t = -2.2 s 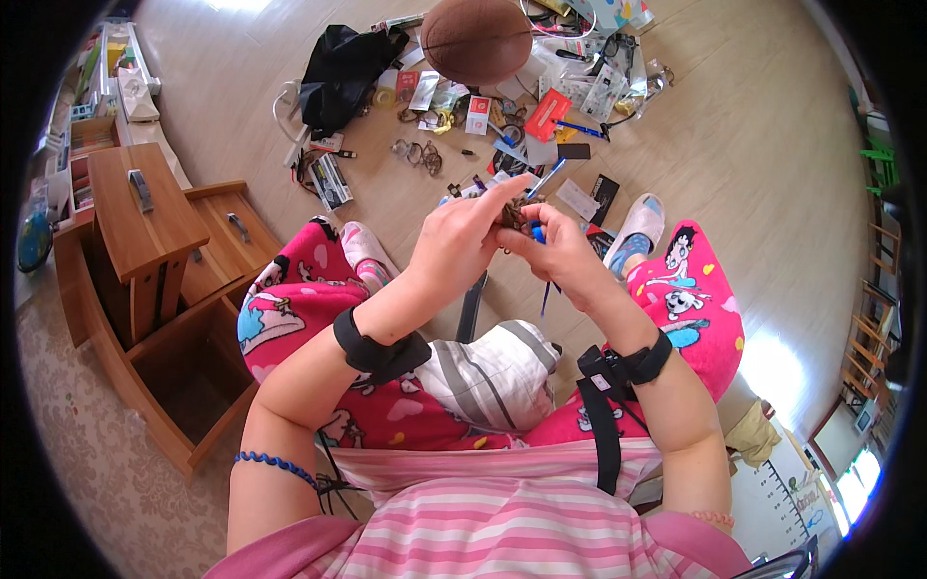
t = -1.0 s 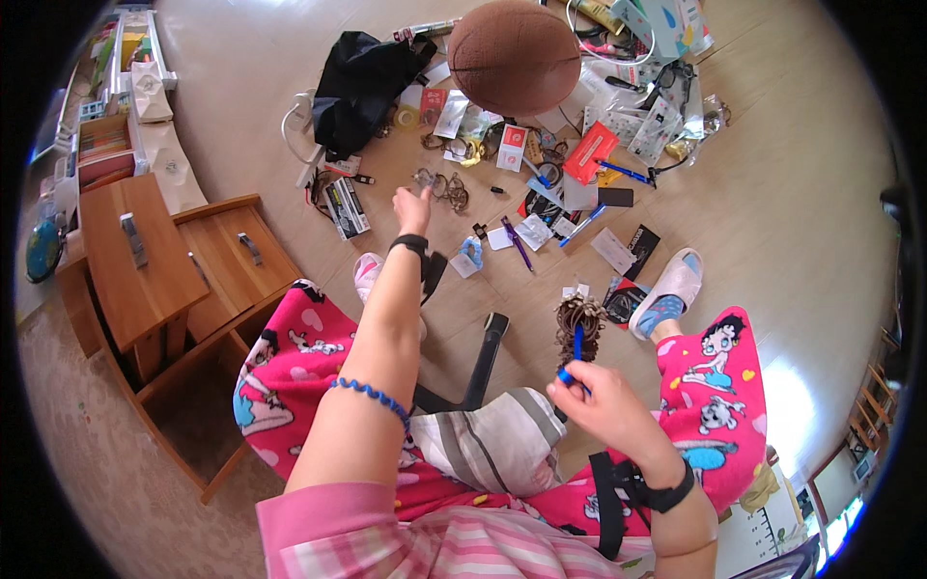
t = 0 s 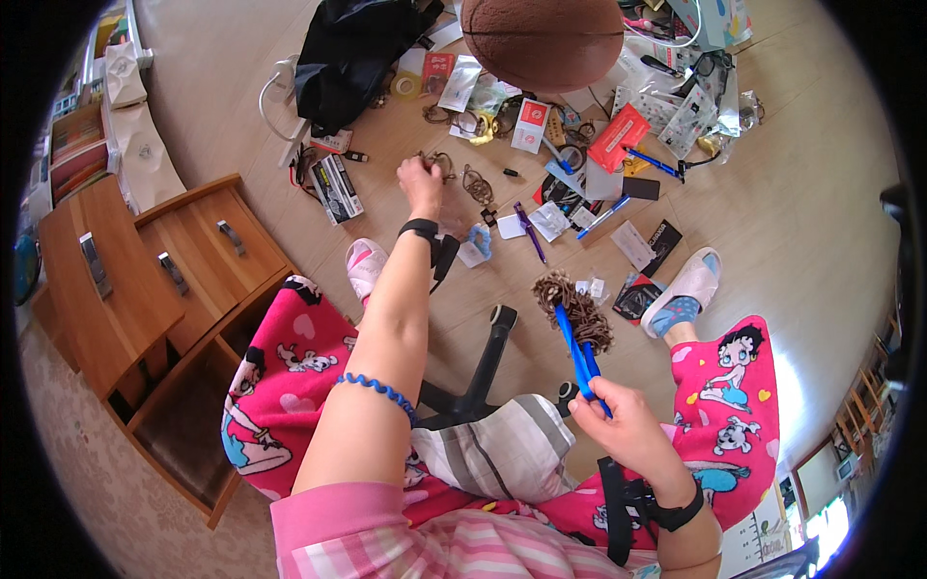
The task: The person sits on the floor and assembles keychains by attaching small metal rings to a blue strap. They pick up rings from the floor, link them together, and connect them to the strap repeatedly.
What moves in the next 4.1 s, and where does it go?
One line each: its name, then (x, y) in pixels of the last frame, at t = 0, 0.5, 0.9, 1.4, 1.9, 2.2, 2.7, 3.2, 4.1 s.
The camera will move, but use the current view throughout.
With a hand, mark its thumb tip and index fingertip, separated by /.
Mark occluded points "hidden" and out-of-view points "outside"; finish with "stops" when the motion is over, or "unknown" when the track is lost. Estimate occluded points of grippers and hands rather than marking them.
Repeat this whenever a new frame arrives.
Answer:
blue ribbon strung with brown hair ties: (574, 318) (586, 332) (583, 321) (627, 333) (643, 339) (644, 326) (646, 327) (648, 317) (627, 340)
brown beaded hair ties: (439, 165) (478, 179) (480, 184) (498, 206) (458, 176) (465, 176) (511, 217) (636, 395) (632, 413)
brown beaded hair ties: (477, 185) (477, 185) (495, 202) (515, 240) (478, 191) (484, 198) (513, 225) (616, 381) hidden
left hand: (433, 166)/(422, 163) (479, 200)/(480, 182) (477, 203)/(477, 187) (484, 181)/(488, 196) (467, 180)/(454, 179) (478, 189)/(461, 178) (508, 212)/(504, 212) (596, 370)/(629, 349) (604, 367)/(612, 347)
right hand: (575, 406)/(597, 414) (579, 407)/(594, 413) (581, 405)/(597, 412) (605, 367)/(603, 360) (631, 397)/(626, 393) (629, 400)/(627, 397) (630, 361)/(610, 353) (634, 360)/(622, 343) (639, 378)/(629, 373)

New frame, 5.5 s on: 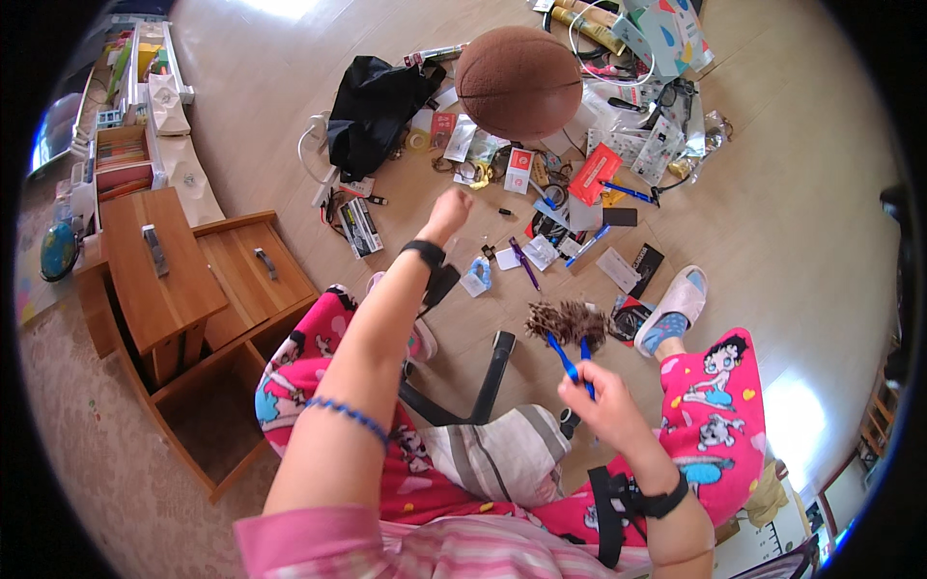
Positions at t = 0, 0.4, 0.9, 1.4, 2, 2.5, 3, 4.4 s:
blue ribbon strung with brown hair ties: (566, 329) (567, 314) (559, 309) (564, 299) (554, 307) (553, 307) (553, 305) (602, 324)
small bunch of brown hair ties: (445, 164) (470, 183) (463, 185) (454, 167) (412, 162) (427, 222) (425, 217) (544, 386)
left hand: (476, 202)/(469, 200) (472, 192)/(470, 189) (466, 187)/(461, 176) (451, 164)/(446, 158) (411, 171)/(407, 159) (425, 242)/(423, 231) (420, 219)/(412, 215) (540, 372)/(534, 356)
right hand: (559, 388)/(568, 394) (561, 394)/(569, 398) (563, 382)/(570, 385) (566, 383)/(572, 387) (561, 383)/(566, 383) (559, 378)/(563, 382) (557, 379)/(563, 383) (554, 370)/(573, 359)

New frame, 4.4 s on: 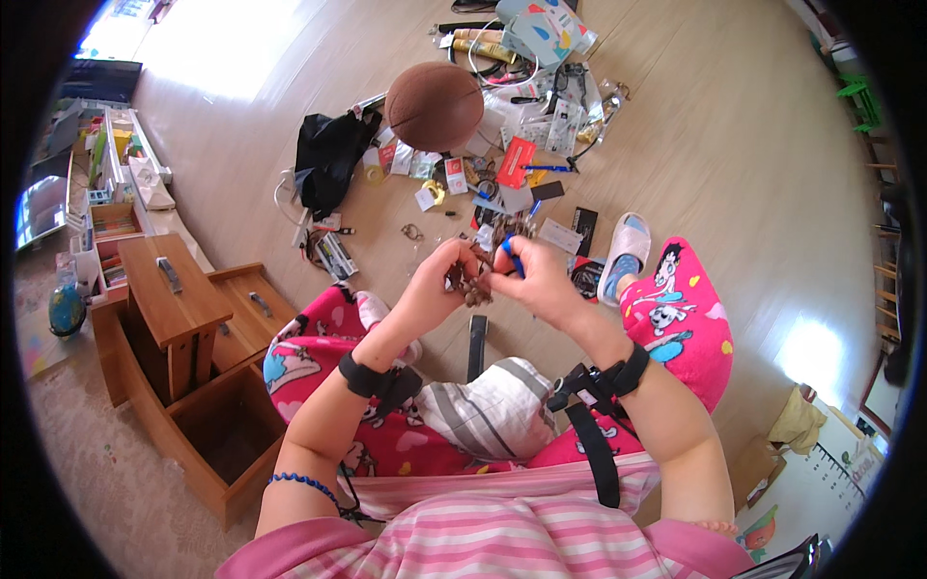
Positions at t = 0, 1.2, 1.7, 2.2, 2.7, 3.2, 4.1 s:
blue ribbon strung with brown hair ties: (513, 236) (505, 234) (507, 249) (500, 230) (488, 248) (489, 231) (515, 264)
small bunch of brown hair ties: (471, 278) (487, 253) (490, 257) (500, 254) (491, 270) hidden hidden
left hand: (480, 290)/(468, 272) (476, 259)/(484, 228) (482, 275)/(494, 228) (486, 270)/(495, 229) (480, 266)/(495, 237) (467, 256)/(479, 237) (416, 236)/(409, 231)
right hand: (487, 281)/(502, 272) (499, 262)/(495, 264) (489, 265)/(482, 271) (504, 261)/(495, 268) (510, 256)/(501, 266) (507, 258)/(514, 246) (513, 310)/(517, 317)

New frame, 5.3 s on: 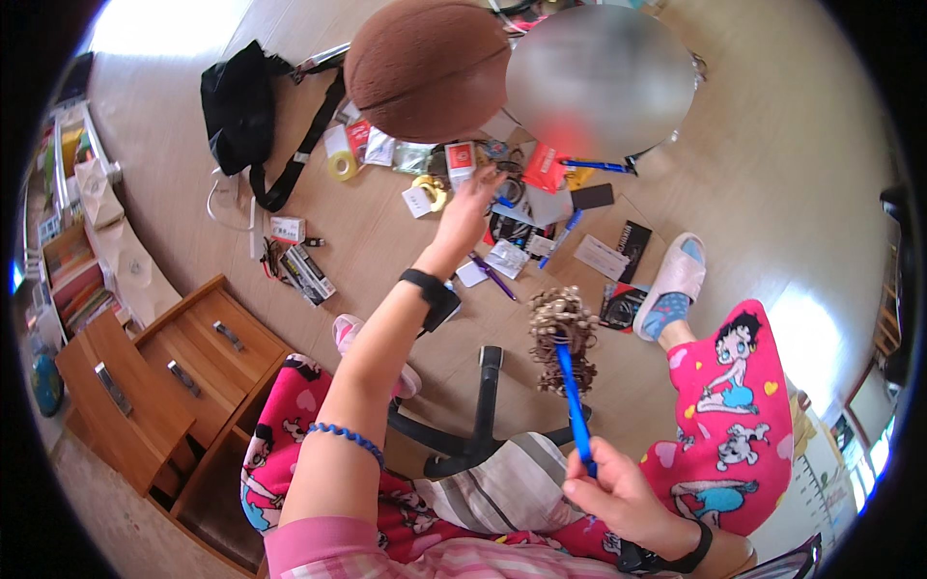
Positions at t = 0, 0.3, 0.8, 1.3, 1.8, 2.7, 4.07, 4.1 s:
blue ribbon strung with brown hair ties: (562, 345) (583, 387) (621, 377) (608, 390) (595, 384) (584, 383) stops
dark brown hair ties: (507, 169) (507, 169) (512, 169) (491, 228) (502, 229) (452, 173) (461, 261) (462, 254)
red and white card packet: (462, 164) (440, 189) (521, 214) stops
left hand: (471, 204)/(493, 175) (455, 209)/(460, 182) (492, 168)/(503, 147) (471, 219)/(469, 213) (490, 219)/(495, 209) (456, 180)/(449, 174) (443, 262)/(450, 249) (445, 257)/(452, 244)
right hand: (564, 488)/(570, 477) (574, 529)/(580, 515) (603, 535)/(608, 523) (589, 542)/(596, 527) (583, 537)/(591, 521) (575, 530)/(583, 513) (568, 537)/(576, 523) (567, 537)/(575, 522)

